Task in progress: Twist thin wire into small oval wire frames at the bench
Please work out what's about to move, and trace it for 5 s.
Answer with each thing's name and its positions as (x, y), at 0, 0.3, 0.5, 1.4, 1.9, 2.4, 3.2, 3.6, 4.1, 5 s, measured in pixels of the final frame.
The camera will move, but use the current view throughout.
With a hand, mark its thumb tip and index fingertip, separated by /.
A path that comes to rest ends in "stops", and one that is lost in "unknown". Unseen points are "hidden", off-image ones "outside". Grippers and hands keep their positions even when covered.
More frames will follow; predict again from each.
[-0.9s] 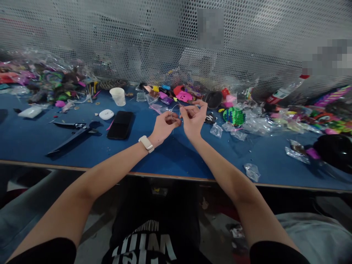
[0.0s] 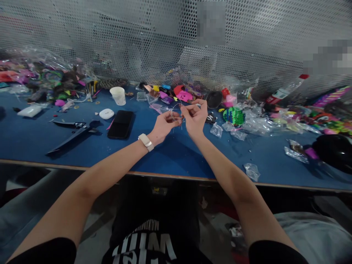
left hand: (184, 122)/(178, 117) (184, 122)/(179, 116) (185, 124)/(180, 118) (176, 112)/(175, 109) (173, 111)/(174, 112) (175, 112)/(174, 114) (175, 117)/(174, 112) (176, 111)/(172, 116) (173, 111)/(174, 110) (174, 113)/(173, 116)
right hand: (180, 106)/(191, 99) (181, 104)/(191, 101) (181, 106)/(191, 103) (175, 111)/(184, 107) (173, 113)/(182, 111) (174, 114)/(181, 113) (175, 114)/(174, 112) (173, 115)/(173, 117) (173, 113)/(173, 113) (174, 114)/(173, 116)

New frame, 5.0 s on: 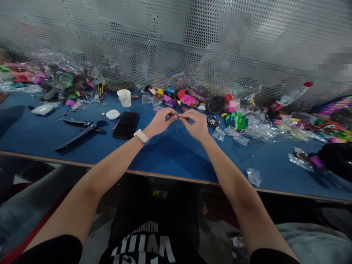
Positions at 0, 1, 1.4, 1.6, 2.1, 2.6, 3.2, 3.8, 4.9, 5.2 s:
left hand: (177, 116)/(176, 118) (175, 114)/(173, 119) (173, 114)/(172, 114) (176, 116)/(174, 110) (177, 113)/(175, 114) stops

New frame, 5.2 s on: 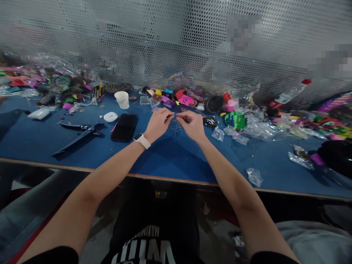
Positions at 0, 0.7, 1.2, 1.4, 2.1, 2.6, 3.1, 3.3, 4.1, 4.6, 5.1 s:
left hand: (172, 116)/(174, 118) (175, 118)/(174, 120) (172, 114)/(171, 119) (177, 122)/(175, 123) (176, 122)/(177, 124) (177, 119)/(175, 120) (176, 121)/(176, 121) stops
right hand: (176, 117)/(175, 117) (176, 119)/(174, 118) (178, 118)/(178, 116) (177, 119)/(177, 115) (177, 117)/(176, 113) (179, 117)/(177, 115) (177, 119)/(174, 120) (177, 120)/(175, 119) (175, 119)/(179, 111) (175, 120)/(178, 113) (176, 118)/(175, 114)

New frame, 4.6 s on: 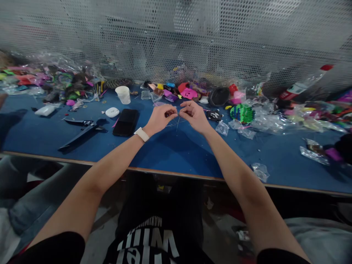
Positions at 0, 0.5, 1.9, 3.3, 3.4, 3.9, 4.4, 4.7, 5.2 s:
right hand: (177, 114)/(180, 106) (178, 112)/(177, 108) (175, 116)/(177, 115) (178, 113)/(180, 106) (177, 113)/(180, 109) (180, 113)/(180, 115) stops

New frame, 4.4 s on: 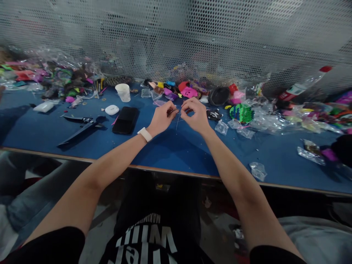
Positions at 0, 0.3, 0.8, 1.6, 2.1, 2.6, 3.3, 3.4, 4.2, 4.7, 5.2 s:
left hand: (177, 111)/(174, 113) (176, 111)/(173, 113) (177, 111)/(174, 114) (177, 114)/(175, 120) (177, 112)/(177, 115) (175, 107)/(175, 113) (176, 107)/(175, 113) (176, 107)/(175, 114) (180, 108)/(177, 117) (179, 109)/(177, 120) (178, 115)/(178, 117)
right hand: (180, 112)/(181, 113) (180, 112)/(180, 113) (181, 112)/(182, 114) (180, 116)/(181, 117) (181, 112)/(182, 113) (179, 107)/(180, 107) (177, 105)/(178, 108) (178, 104)/(179, 108) (178, 109)/(180, 108) (181, 109)/(180, 111) (178, 113)/(180, 115)

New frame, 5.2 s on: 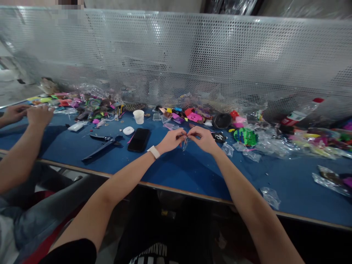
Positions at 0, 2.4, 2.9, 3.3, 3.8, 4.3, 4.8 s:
left hand: (185, 137)/(185, 138) (185, 133)/(183, 135) (184, 133)/(183, 137) (183, 131)/(182, 135) (182, 132)/(183, 133) (181, 131)/(182, 136) (185, 133)/(183, 138)

